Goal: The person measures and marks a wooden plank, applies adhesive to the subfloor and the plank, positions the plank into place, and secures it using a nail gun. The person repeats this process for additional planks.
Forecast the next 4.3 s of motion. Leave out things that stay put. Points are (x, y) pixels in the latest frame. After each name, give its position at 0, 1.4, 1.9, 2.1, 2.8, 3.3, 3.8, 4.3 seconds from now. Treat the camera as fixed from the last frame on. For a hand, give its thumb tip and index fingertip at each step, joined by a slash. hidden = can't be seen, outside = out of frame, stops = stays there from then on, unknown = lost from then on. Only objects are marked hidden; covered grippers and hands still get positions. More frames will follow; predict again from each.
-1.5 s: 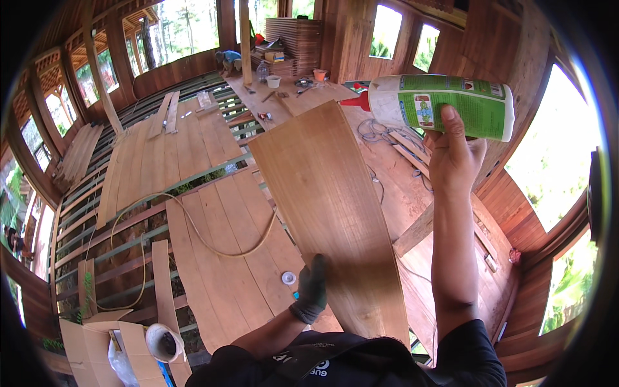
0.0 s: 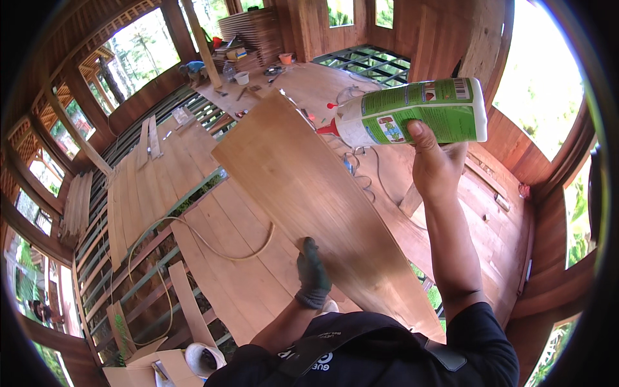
long wooden plank with a knot hole: (314, 198) (338, 238) (343, 239) (343, 242) (357, 257) (366, 264) (369, 267) (369, 273)
green and white glue bottle with red nozzle: (411, 114) (450, 237) (453, 249) (453, 256) (459, 291) (463, 305) (464, 310) (465, 318)
left hand: (305, 238)/(321, 239) (290, 228)/(300, 214) (291, 221)/(302, 208) (291, 218)/(304, 206) (298, 212)/(302, 203) (297, 210)/(297, 199) (296, 210)/(292, 200) (290, 207)/(286, 195)
right hand: (410, 125)/(423, 95) (459, 241)/(455, 232) (461, 253)/(459, 245) (461, 258)/(460, 251) (462, 294)/(463, 289) (464, 305)/(467, 301) (464, 311)/(467, 307) (463, 318)/(468, 314)

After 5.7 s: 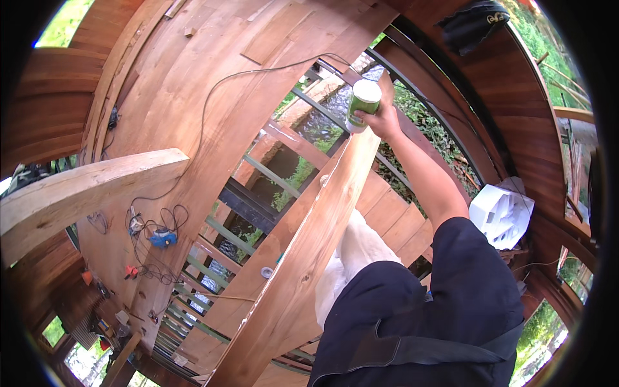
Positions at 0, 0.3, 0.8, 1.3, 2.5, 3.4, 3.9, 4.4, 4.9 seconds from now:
long wooden plank with a knot hole: hidden hidden hidden hidden (258, 264) (282, 213) (274, 197) (248, 234) (239, 230)
green and white glue bottle with red nozzle: (363, 106) (369, 91) (375, 75) (373, 68) (401, 221) (357, 225) (363, 220) hidden hidden
right hand: (356, 113)/(362, 98) (362, 97)/(369, 84) (369, 80)/(376, 69) (370, 74)/(377, 63) (392, 220)/(396, 204) (361, 235)/(364, 220) (351, 187)/(356, 186) (338, 154)/(332, 150) (315, 159)/(313, 156)

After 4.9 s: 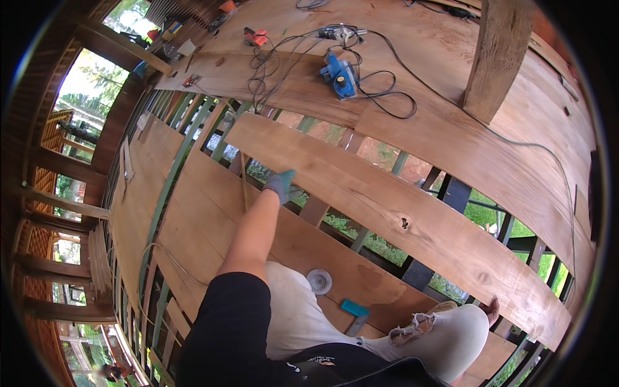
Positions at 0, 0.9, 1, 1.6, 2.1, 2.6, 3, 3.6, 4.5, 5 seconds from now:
long wooden plank with a knot hole: (397, 205) (399, 198) (403, 196) (438, 217) (463, 228) (465, 218) (462, 215) (455, 209) (442, 205) (427, 192)
left hand: (293, 172)/(293, 173) (339, 178)/(338, 183) (342, 175)/(341, 180) (358, 180)/(359, 182) (341, 167)/(342, 173) (340, 164)/(340, 168) (341, 165)/(343, 171) (359, 174)/(361, 179) (367, 181)/(367, 184) (370, 182)/(367, 191)
right hand: (498, 299)/(497, 293) (494, 289)/(495, 283) (496, 284)/(496, 279) (490, 275)/(490, 271) (481, 253)/(482, 249) (483, 244)/(483, 241) (484, 240)/(483, 236) (504, 262)/(500, 260) (505, 266)/(504, 263) (505, 257)/(505, 266)

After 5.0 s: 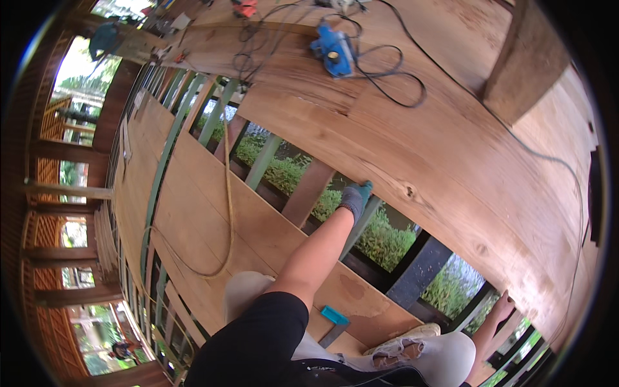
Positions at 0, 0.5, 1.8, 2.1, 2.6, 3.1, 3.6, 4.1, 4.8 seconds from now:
long wooden plank with a knot hole: (435, 198) (412, 176) (314, 121) (318, 123) (313, 120) (310, 116) (307, 115) stops
left hand: (371, 180)/(368, 188) (282, 127)/(284, 136) (255, 114)/(252, 109) stops
right hand: (506, 284)/(504, 291) (356, 148)/(355, 125) (301, 145)/(306, 141) (300, 147)/(301, 152) (310, 134)/(305, 143) stops

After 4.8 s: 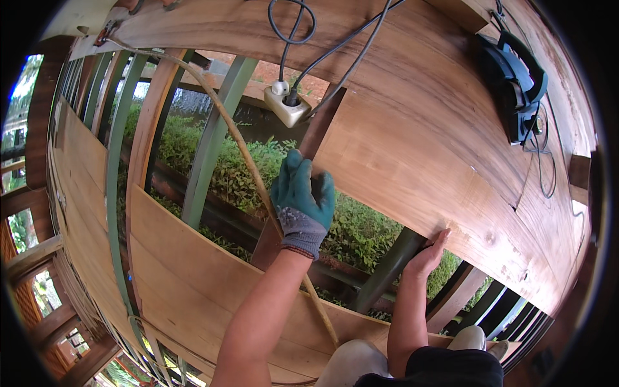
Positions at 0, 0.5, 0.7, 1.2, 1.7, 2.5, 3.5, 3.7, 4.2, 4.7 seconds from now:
long wooden plank with a knot hole: (493, 234) (496, 233) (494, 232) (499, 242) (490, 254) (484, 256) (490, 255) (483, 236) (501, 233) (493, 251)
left hand: (323, 179)/(307, 161) (327, 177)/(309, 161) (329, 181)/(304, 160) (318, 171)/(294, 151) (296, 159)/(267, 144) (448, 182)/(426, 160) (445, 179)/(425, 156) (435, 166)/(417, 145) (490, 280)/(509, 253) (492, 279)/(512, 257)
right hand: (451, 229)/(434, 238) (451, 227)/(436, 222) (447, 221)/(435, 214) (439, 256)/(445, 258) (489, 234)/(498, 227) (512, 292)/(510, 273) (504, 293)/(499, 277) (505, 285)/(491, 289) (528, 329)/(521, 323) (538, 301)/(535, 288)

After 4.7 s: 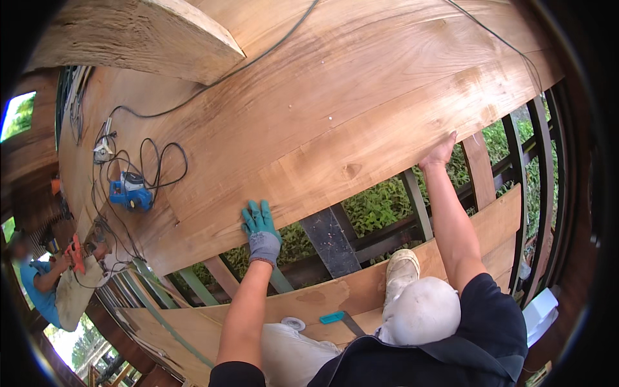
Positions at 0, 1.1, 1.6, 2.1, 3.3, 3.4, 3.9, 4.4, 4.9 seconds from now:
long wooden plank with a knot hole: (334, 164) (294, 164) (277, 168) (128, 302) stops
left hand: (273, 231)/(263, 202) (291, 194)/(277, 185) (291, 356)/(277, 337) (295, 350)/(293, 340) outside outside outside outside/(161, 385) (169, 379)/(171, 380)
right hand: (457, 132)/(438, 120) (442, 123)/(440, 124) (335, 178)/(323, 156) (328, 246)/(325, 224) (232, 373)/(240, 365) (192, 358)/(196, 351) (152, 338)/(156, 338) (153, 344)/(154, 342) (120, 348)/(123, 345)

